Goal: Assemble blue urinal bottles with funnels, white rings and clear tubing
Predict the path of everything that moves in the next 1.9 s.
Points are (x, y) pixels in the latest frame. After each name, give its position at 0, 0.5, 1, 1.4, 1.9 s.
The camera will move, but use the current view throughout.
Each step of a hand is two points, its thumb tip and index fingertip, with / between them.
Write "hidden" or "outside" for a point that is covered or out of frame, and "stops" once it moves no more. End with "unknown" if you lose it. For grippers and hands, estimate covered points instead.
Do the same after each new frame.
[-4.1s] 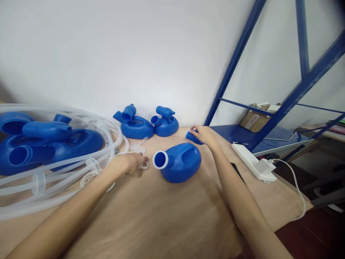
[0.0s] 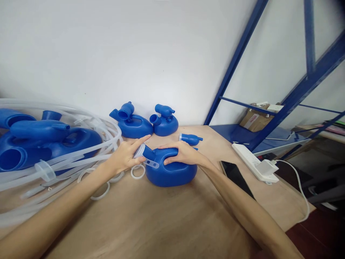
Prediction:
clear corrugated tube with cap: (75, 170) (77, 169) (64, 175) (65, 175) (68, 176)
left hand: (145, 155)/(149, 136) (146, 140)/(141, 150) (150, 154)/(148, 144) (152, 148)/(144, 146) (151, 148)/(147, 146)
right hand: (162, 164)/(156, 148) (160, 163)/(155, 147) (158, 156)/(158, 149) (154, 149)/(155, 145) (152, 152)/(154, 150)

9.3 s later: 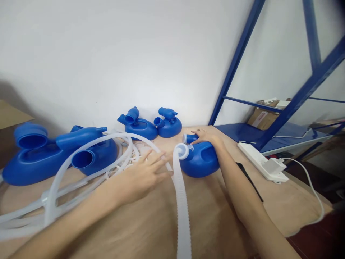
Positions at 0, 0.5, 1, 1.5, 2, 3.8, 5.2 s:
blue funnel with white rim: hidden (192, 132) (195, 106) (173, 116) (175, 123) hidden (169, 131)
clear corrugated tube with cap: (182, 209) (185, 208) (191, 206) (193, 207) (192, 207) outside (9, 184)

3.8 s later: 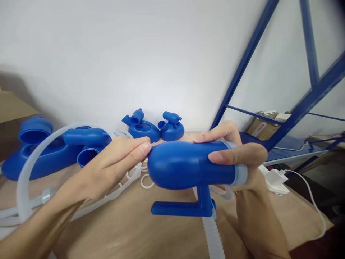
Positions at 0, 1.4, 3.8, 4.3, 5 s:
blue funnel with white rim: hidden (181, 136) (295, 86) (265, 110) (237, 132)
clear corrugated tube with cap: (32, 160) (40, 177) (44, 194) (79, 195) (122, 197)
left hand: (152, 140)/(133, 164) (157, 131)/(148, 150) (75, 123)/(87, 133) unknown

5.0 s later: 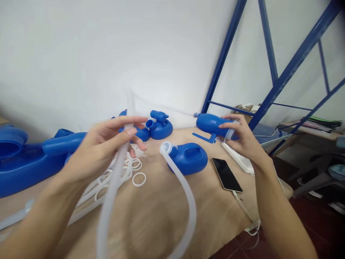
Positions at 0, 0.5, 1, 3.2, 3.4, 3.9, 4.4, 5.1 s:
blue urinal bottle: (189, 158) (178, 148) (176, 151) (209, 136) stops
blue funnel with white rim: (215, 125) (192, 139) (189, 134) (213, 124) stops
clear corrugated tube with cap: hidden (190, 221) (198, 218) (191, 146) stops
left hand: (142, 129)/(148, 122) (185, 158)/(173, 155) (175, 157)/(166, 151) (153, 154)/(147, 153) (143, 178)/(143, 164) (129, 180)/(138, 164) (131, 170)/(138, 164) (135, 145)/(141, 141)
right hand: (219, 137)/(217, 128) (195, 150)/(192, 139) (195, 143)/(198, 131) (215, 120)/(216, 125) (216, 121)/(221, 122) (150, 140)/(156, 136) (157, 137)/(162, 126) (158, 130)/(163, 123)

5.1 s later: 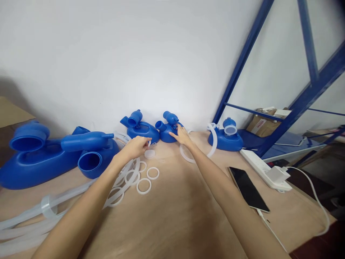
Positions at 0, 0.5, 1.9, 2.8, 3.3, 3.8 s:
blue urinal bottle: (170, 134) (173, 135) (173, 153) (176, 157) (178, 159) (180, 158)
blue funnel: (171, 118) (179, 121) (173, 136) (175, 137) (179, 138) (180, 137)
white plastic ring: (149, 143) (152, 138) (159, 146) (162, 148) (160, 151) (160, 151)
left hand: (146, 147)/(152, 143) (150, 141)/(155, 135) (164, 149)/(167, 143) (170, 150)/(168, 141) (157, 171)/(151, 170) (152, 170)/(153, 166)
right hand: (170, 132)/(174, 125) (175, 137)/(177, 130) (177, 145)/(179, 132) (178, 149)/(175, 142) (183, 150)/(180, 126) (182, 146)/(177, 134)

